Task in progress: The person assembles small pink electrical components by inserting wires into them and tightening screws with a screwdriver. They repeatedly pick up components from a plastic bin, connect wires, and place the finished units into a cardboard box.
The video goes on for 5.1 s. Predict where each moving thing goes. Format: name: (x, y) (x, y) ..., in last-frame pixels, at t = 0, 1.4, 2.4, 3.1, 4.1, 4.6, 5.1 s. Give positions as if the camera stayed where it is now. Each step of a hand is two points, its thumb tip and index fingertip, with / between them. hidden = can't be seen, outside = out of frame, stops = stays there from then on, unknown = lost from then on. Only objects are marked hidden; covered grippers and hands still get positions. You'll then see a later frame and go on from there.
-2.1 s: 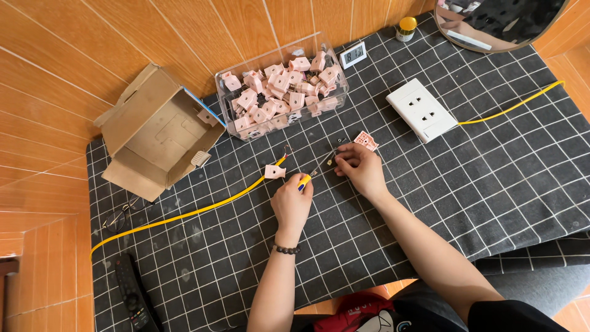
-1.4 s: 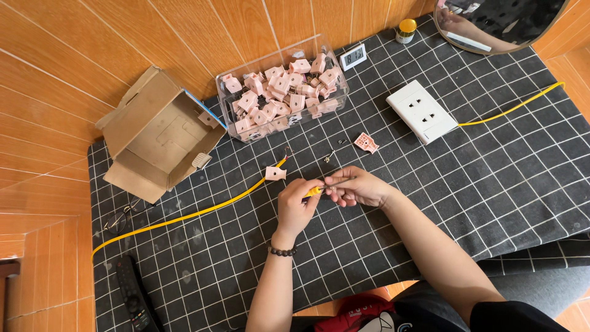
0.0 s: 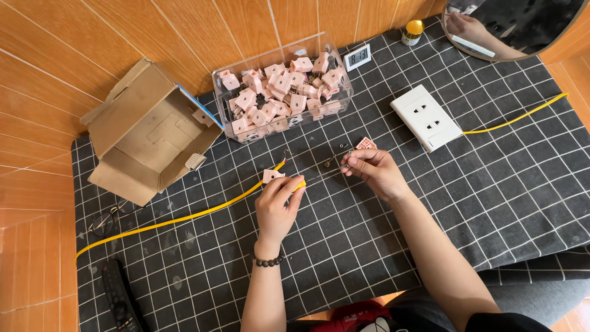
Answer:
yellow-handled screwdriver: (301, 184) (302, 188) (308, 189) (330, 203) stops
left hand: (303, 187)/(304, 176) (293, 180)/(301, 182) (300, 181)/(309, 188) (327, 201)/(327, 195) (264, 188)/(265, 170) (266, 179)/(269, 168) (312, 189)/(313, 180)
right hand: (350, 160)/(344, 156) (342, 162)/(340, 157) (348, 158)/(346, 153) (354, 150)/(352, 147) (351, 153)/(349, 149) (351, 153)/(349, 149) (347, 160)/(344, 156)

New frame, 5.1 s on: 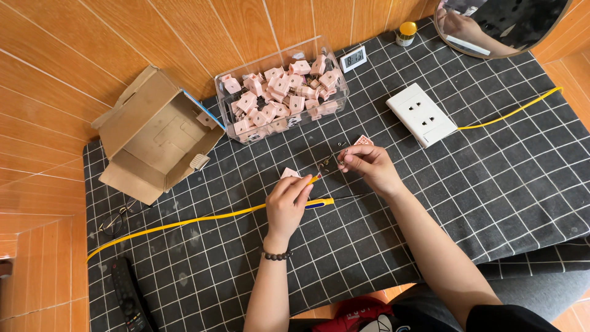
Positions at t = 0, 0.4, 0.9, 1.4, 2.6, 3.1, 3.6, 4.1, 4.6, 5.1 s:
yellow-handled screwdriver: (326, 201) (326, 201) (326, 201) (326, 201) (299, 185) (298, 186) (297, 186) (297, 185) (301, 184) (303, 181)
yellow cable: (201, 219) (209, 217) (212, 217) (213, 216) (223, 216) stops
left hand: (311, 185)/(312, 176) (318, 191)/(324, 183) (320, 191)/(325, 182) (322, 193)/(328, 187) (303, 189)/(300, 182) (300, 186)/(302, 180) (300, 185)/(302, 178) (298, 183)/(301, 178) (305, 186)/(303, 178) (304, 183)/(304, 180)
right hand: (345, 157)/(342, 154) (340, 166)/(337, 164) (339, 168)/(337, 166) (339, 167)/(336, 163) (345, 152)/(345, 149) (342, 157)/(341, 154) stops

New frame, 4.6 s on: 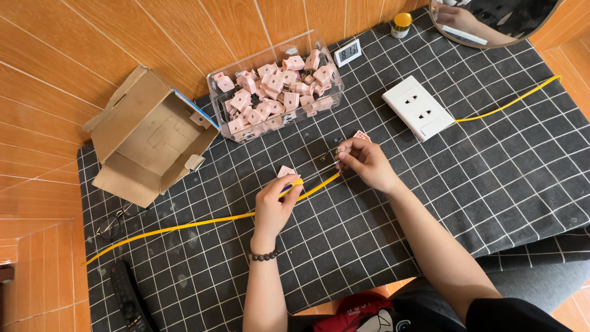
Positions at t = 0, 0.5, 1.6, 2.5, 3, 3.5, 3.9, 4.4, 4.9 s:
yellow-handled screwdriver: (297, 184) (299, 180) (301, 178) (291, 177) (263, 177) stops
metal plug pin: (337, 157) (338, 156) (339, 156) (338, 155) (336, 156) (339, 155) (340, 154) (292, 144) (293, 143)
left hand: (301, 185)/(298, 177) (300, 182)/(299, 179) (298, 184)/(305, 179) (290, 181)/(292, 170) (265, 181)/(261, 170) (331, 192)/(330, 183) (330, 191)/(331, 184) (306, 179)/(311, 172) (306, 179)/(313, 173)
right hand: (338, 156)/(337, 151) (337, 157)/(335, 152) (339, 156)/(336, 151) (337, 155)/(336, 151) (338, 155)/(335, 152) (340, 153)/(337, 151) (339, 152)/(335, 150) (354, 143)/(354, 137) (342, 158)/(340, 146)

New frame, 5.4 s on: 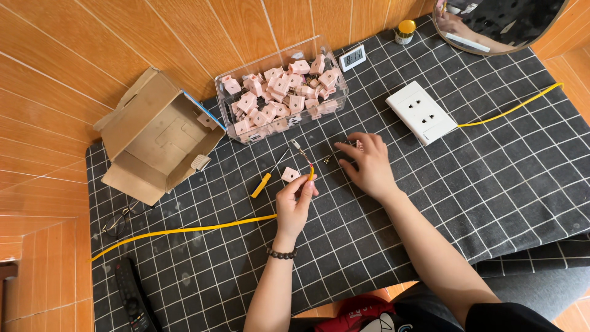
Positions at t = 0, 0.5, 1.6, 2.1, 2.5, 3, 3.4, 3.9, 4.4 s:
metal plug pin: (297, 146) (301, 146) (299, 150) (298, 152) (308, 149) (317, 151) (329, 149) (334, 149) (336, 150)
metal plug pin: (328, 158) (332, 164) (325, 177) (327, 174) (331, 164) (338, 156) (344, 152) (340, 157) (340, 158)
left hand: (311, 181)/(316, 175) (312, 182)/(318, 176) (318, 181)/(317, 175) (318, 182)/(317, 177) (319, 185)/(316, 174) (326, 185)/(324, 181) stops
right hand: (343, 163)/(338, 147) (338, 163)/(339, 162) (320, 185)/(318, 174) (322, 176)/(320, 172) (336, 158)/(333, 158) (344, 152)/(343, 148) (348, 149)/(347, 145) (345, 154)/(343, 150) (344, 156)/(340, 153)

